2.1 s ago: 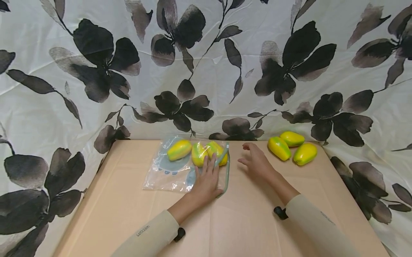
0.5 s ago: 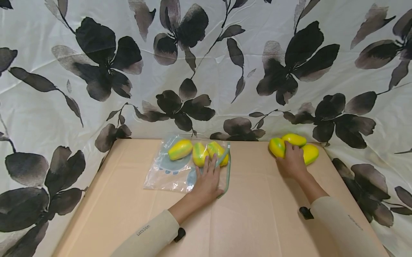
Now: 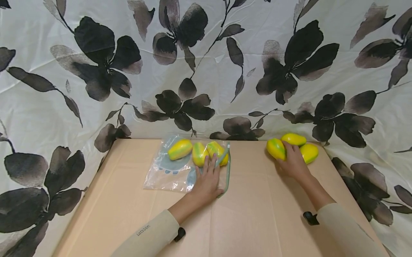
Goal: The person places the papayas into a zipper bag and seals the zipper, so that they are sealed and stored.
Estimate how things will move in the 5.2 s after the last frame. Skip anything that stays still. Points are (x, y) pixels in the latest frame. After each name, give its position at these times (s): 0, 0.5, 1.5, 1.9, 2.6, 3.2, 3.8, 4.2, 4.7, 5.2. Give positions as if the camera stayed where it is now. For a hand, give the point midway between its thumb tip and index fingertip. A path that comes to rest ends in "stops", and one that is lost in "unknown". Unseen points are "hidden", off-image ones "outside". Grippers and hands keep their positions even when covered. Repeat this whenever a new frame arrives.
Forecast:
yellow-green papaya: (276, 149) (267, 155) (234, 172) (227, 173) (221, 172) (213, 173) (208, 173) stops
right hand: (282, 151) (270, 157) (237, 172) (229, 173) (229, 172) (224, 170) (229, 167) (252, 160) (286, 151) (305, 144)

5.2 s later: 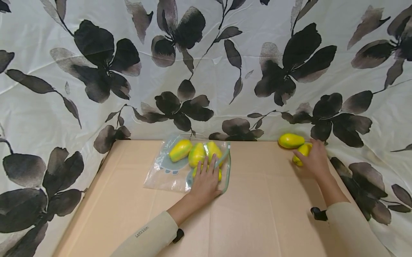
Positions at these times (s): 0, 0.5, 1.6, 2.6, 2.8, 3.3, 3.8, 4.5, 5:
yellow-green papaya: (303, 153) (304, 152) (301, 156) (259, 169) (252, 170) (238, 172) (234, 175) (227, 177) (225, 178)
right hand: (304, 145) (304, 151) (303, 156) (263, 170) (256, 172) (243, 173) (239, 174) (233, 174) (232, 177)

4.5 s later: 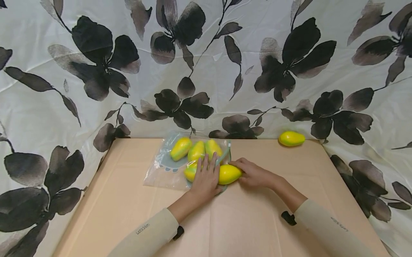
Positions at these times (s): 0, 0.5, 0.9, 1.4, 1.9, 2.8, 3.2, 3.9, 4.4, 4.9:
yellow-green papaya: (228, 174) (227, 175) (226, 173) (223, 177) (220, 178) (210, 174) stops
right hand: (234, 171) (233, 173) (232, 173) (232, 171) (229, 168) (238, 163) (256, 153) (286, 137) (290, 139) (291, 143)

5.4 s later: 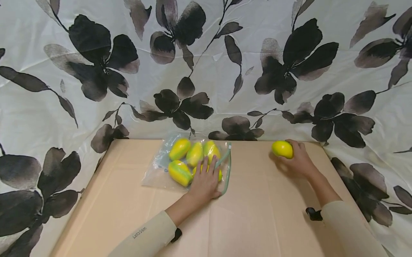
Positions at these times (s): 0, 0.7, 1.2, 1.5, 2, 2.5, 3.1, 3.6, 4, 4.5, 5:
yellow-green papaya: (283, 149) (265, 166) (250, 172) (241, 173) (235, 172) (230, 176) (226, 177) (223, 176) (219, 176) (210, 174) (210, 174)
right hand: (283, 150) (269, 167) (252, 172) (243, 174) (236, 172) (232, 175) (226, 177) (232, 173) (228, 173) (225, 166) (229, 159)

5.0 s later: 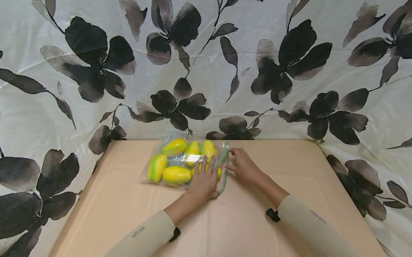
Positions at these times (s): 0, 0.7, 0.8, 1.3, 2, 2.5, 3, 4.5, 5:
left hand: (218, 179) (217, 180) (217, 180) (219, 181) (211, 154) (216, 139) (224, 140) (220, 134) (214, 128)
right hand: (226, 159) (226, 149) (226, 150) (227, 149) (228, 148) (227, 147) (226, 145) (225, 154) (225, 165)

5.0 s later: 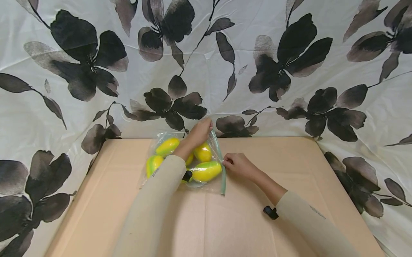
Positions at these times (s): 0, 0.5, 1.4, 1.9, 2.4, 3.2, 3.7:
clear zipper bag: (185, 161) (186, 161) (191, 162) stops
yellow-green papaya: (207, 171) (208, 174) (211, 175) (212, 173) (212, 175) stops
right hand: (222, 165) (223, 171) (227, 173) (227, 168) (228, 172) stops

